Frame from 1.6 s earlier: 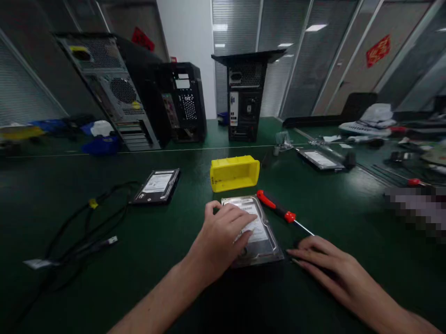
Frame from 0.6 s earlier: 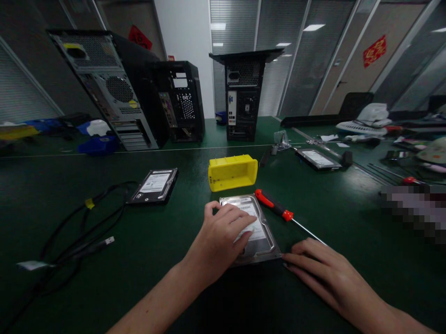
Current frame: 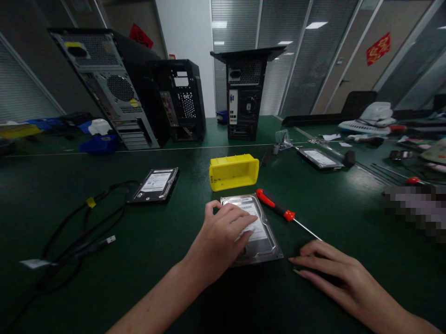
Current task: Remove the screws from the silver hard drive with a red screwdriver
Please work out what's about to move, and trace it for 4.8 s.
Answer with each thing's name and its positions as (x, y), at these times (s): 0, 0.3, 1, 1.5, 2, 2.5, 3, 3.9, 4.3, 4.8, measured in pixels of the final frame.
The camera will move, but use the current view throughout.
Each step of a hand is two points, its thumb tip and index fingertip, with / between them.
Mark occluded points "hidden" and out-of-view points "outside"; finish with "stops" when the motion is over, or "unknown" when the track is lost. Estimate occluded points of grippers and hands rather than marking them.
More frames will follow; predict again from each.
left hand: (251, 231)/(261, 221) (250, 231)/(260, 221) (251, 231)/(260, 220) (251, 231)/(259, 221) (251, 230)/(260, 221) (250, 230)/(260, 221) (250, 229)/(259, 221) (253, 234)/(263, 225) (253, 236)/(264, 227) (255, 237)/(266, 228)
right hand: (305, 276)/(286, 262) (307, 278)/(287, 269) (311, 281)/(290, 269) (310, 280)/(290, 272) (317, 278)/(299, 272) (316, 272)/(300, 262) (317, 272)/(297, 265) (289, 260)/(272, 250) (285, 257)/(276, 248) (294, 251)/(285, 246)

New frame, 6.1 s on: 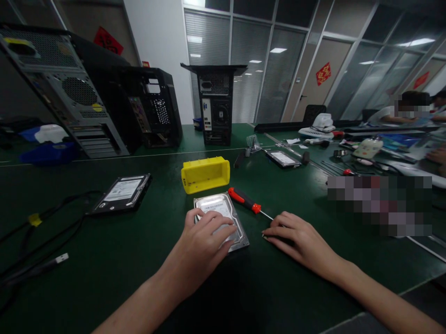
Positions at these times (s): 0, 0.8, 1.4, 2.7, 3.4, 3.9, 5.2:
left hand: (230, 239)/(241, 232) (236, 247)/(244, 240) (237, 248)/(242, 239) (236, 253)/(240, 233) (235, 253)/(238, 232) (234, 251)/(239, 233) (237, 248)/(242, 243)
right hand: (272, 238)/(263, 236) (270, 242)/(255, 237) (269, 251)/(257, 246) (258, 245)/(242, 240) (258, 244)/(244, 238) (260, 249)/(244, 240) (265, 250)/(250, 240)

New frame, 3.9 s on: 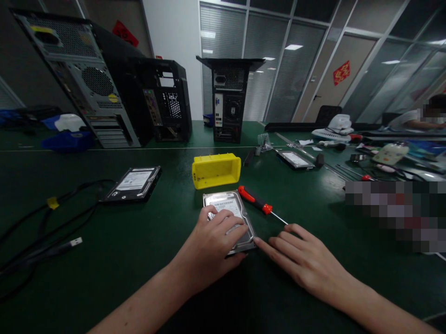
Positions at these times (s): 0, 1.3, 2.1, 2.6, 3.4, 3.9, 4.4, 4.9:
left hand: (246, 251)/(251, 233) (250, 249)/(255, 243) (257, 272)/(267, 250) (251, 266)/(259, 256) (250, 272)/(256, 260) (251, 272)/(254, 264) (249, 273)/(253, 264) (235, 222)/(221, 240)
right hand: (275, 252)/(256, 240) (279, 253)/(263, 241) (274, 240)/(261, 234) (272, 258)/(258, 254) (275, 248)/(261, 239) (273, 260)/(261, 255) (274, 251)/(260, 248) (261, 247)/(249, 242)

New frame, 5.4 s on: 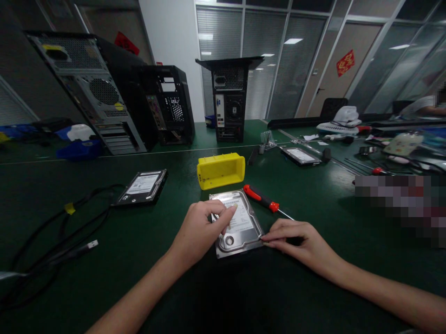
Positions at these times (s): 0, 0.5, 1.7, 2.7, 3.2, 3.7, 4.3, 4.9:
red and black screwdriver: (270, 204) (270, 204) (270, 204) (270, 204) (270, 204) (270, 204) (270, 204) (298, 168)
left hand: (235, 208)/(223, 234) (233, 206)/(222, 232) (235, 209)/(223, 233) (235, 209)/(223, 235) (235, 211)/(223, 235) (263, 264)/(266, 238) (270, 252)/(273, 243) (276, 249)/(277, 245)
right hand: (268, 244)/(260, 242) (270, 240)/(264, 242) (272, 238)/(259, 226) (278, 244)/(268, 243) (282, 247)/(266, 244) (285, 252)/(266, 243) (280, 215)/(274, 197) (304, 160)/(291, 154)

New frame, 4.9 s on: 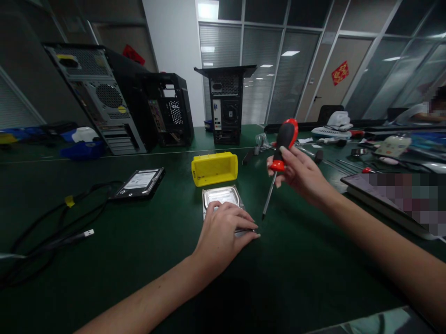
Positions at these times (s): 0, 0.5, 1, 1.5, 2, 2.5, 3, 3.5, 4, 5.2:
red and black screwdriver: (279, 160) (279, 174) (277, 176) (274, 176) (269, 173) (272, 173) (282, 170) (270, 176) (270, 179) (266, 181)
right hand: (282, 151)/(273, 147) (282, 171)/(270, 153) (279, 176)/(269, 158) (267, 180)/(265, 169) (261, 176)/(256, 165) (261, 181)/(262, 173) (280, 167)/(266, 162) (263, 175)/(257, 175) (262, 176)/(255, 176) (256, 180)/(253, 179)

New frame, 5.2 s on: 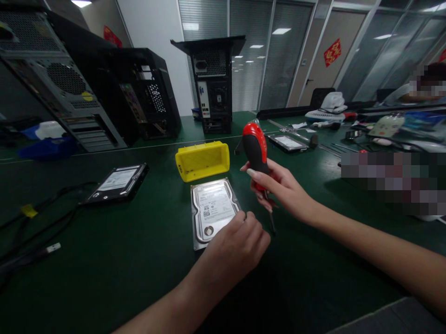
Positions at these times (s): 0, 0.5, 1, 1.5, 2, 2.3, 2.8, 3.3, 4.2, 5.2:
silver hard drive: (216, 212) (216, 212) (210, 207) stops
red and black screwdriver: (261, 173) (261, 173) (261, 174) (265, 168) (279, 160) (280, 160) (282, 158) (282, 159) (277, 161) (275, 163)
left hand: (261, 237)/(260, 235) (256, 234)/(254, 235) (241, 229)/(245, 226) (242, 223)/(248, 225) (239, 223)/(243, 226) (239, 223)/(242, 224) (238, 222)/(239, 224) (236, 219)/(238, 221) (237, 224)/(237, 224) (236, 231)/(236, 223)
right hand: (249, 173)/(245, 172) (250, 172)/(244, 170) (250, 174)/(249, 175) (256, 166)/(251, 165) (273, 154)/(270, 150) (275, 154)/(272, 150) (275, 154)/(272, 150) (275, 154)/(274, 150) (271, 157)/(269, 153) (269, 162)/(265, 154)

